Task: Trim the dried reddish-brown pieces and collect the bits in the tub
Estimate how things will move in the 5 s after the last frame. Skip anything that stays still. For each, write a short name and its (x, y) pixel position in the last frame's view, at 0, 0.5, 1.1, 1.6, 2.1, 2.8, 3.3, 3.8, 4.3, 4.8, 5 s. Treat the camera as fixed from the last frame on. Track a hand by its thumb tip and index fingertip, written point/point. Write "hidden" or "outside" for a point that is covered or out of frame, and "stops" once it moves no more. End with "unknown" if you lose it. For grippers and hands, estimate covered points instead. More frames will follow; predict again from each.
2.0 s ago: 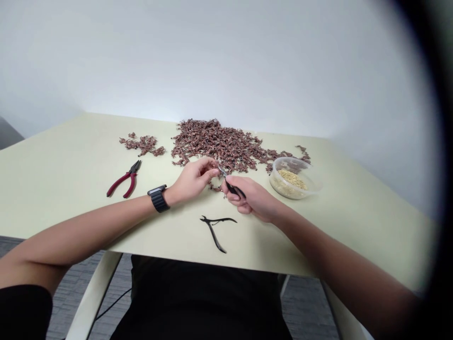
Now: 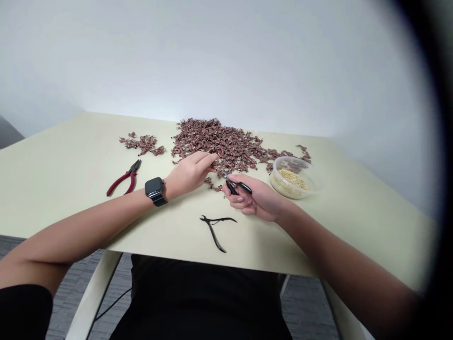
black-handled pliers with silver jaws: (233, 183) (233, 175) (232, 176) (234, 182) (232, 175) (233, 177) (235, 183) (233, 177) (229, 177) (233, 172) (233, 177)
left hand: (211, 167)/(219, 159) (222, 168)/(224, 179) (222, 168)/(221, 184) (213, 170)/(220, 161) (224, 169)/(224, 180) (224, 170)/(223, 183) (210, 169)/(220, 162) (225, 171)/(224, 183) (220, 171)/(221, 171) (219, 170)/(221, 172) (224, 169)/(222, 180)

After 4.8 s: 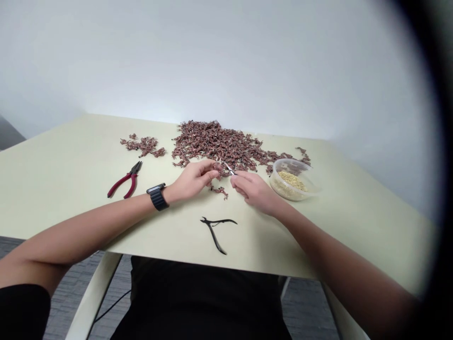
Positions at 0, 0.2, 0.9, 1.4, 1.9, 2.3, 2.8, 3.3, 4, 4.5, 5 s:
black-handled pliers with silver jaws: (234, 174) (233, 179) (235, 185) (233, 179) (232, 179) (237, 182) (233, 178) (236, 184) (235, 178) (233, 177) (236, 174)
left hand: (219, 171)/(221, 173) (224, 171)/(222, 181) (212, 172)/(221, 165) (224, 172)/(222, 182) (224, 173)/(222, 182) (214, 171)/(219, 167) (224, 172)/(223, 182) (211, 173)/(220, 166) (223, 172)/(224, 184) (224, 173)/(222, 183) (219, 169)/(218, 175)

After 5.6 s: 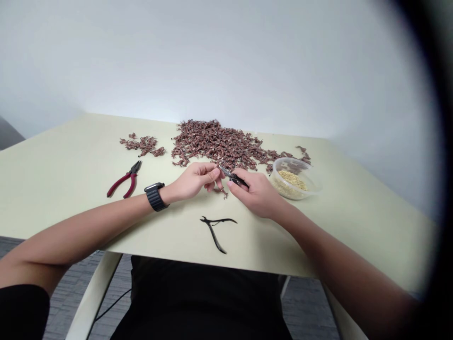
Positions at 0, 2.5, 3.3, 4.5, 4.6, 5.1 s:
black-handled pliers with silver jaws: (233, 178) (249, 196) stops
small dried reddish-brown piece: (219, 169) (201, 162) (229, 185) (220, 175) (218, 176) (222, 180)
left hand: (224, 170)/(222, 183) (202, 163)/(200, 164) (228, 189)/(228, 185) (220, 175)/(212, 185) (215, 176)/(213, 181) (225, 180)/(222, 181)
right hand: (229, 183)/(236, 189) (284, 162)/(287, 167) (228, 186)/(235, 194) (229, 182)/(230, 186) (227, 183)/(228, 187) (224, 180)/(226, 184)

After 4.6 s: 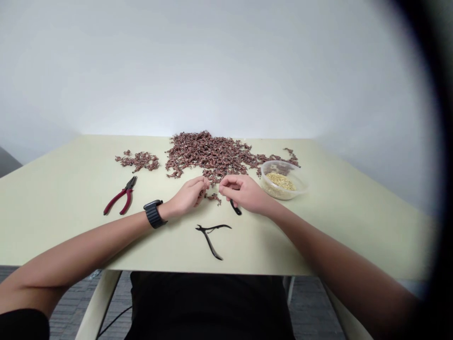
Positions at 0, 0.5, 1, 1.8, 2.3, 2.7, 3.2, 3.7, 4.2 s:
small dried reddish-brown piece: (211, 184) (215, 188) (217, 185) stops
left hand: (209, 184)/(207, 189) (218, 188)/(216, 188) (220, 189)/(218, 189) (220, 191)/(219, 189) (220, 192)/(219, 190) (219, 193)/(219, 191) (219, 193)/(223, 185) stops

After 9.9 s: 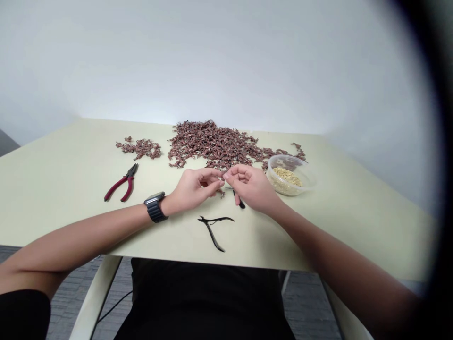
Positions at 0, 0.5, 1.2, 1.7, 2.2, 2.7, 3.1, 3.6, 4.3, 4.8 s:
right hand: (224, 176)/(227, 181) (229, 178)/(228, 179) (231, 178)/(230, 183) (231, 183)/(231, 189) (230, 185)/(236, 192) (229, 182)/(231, 188) (229, 185)/(235, 194) (228, 183)/(233, 191) (227, 181)/(230, 190) (225, 180)/(220, 177)

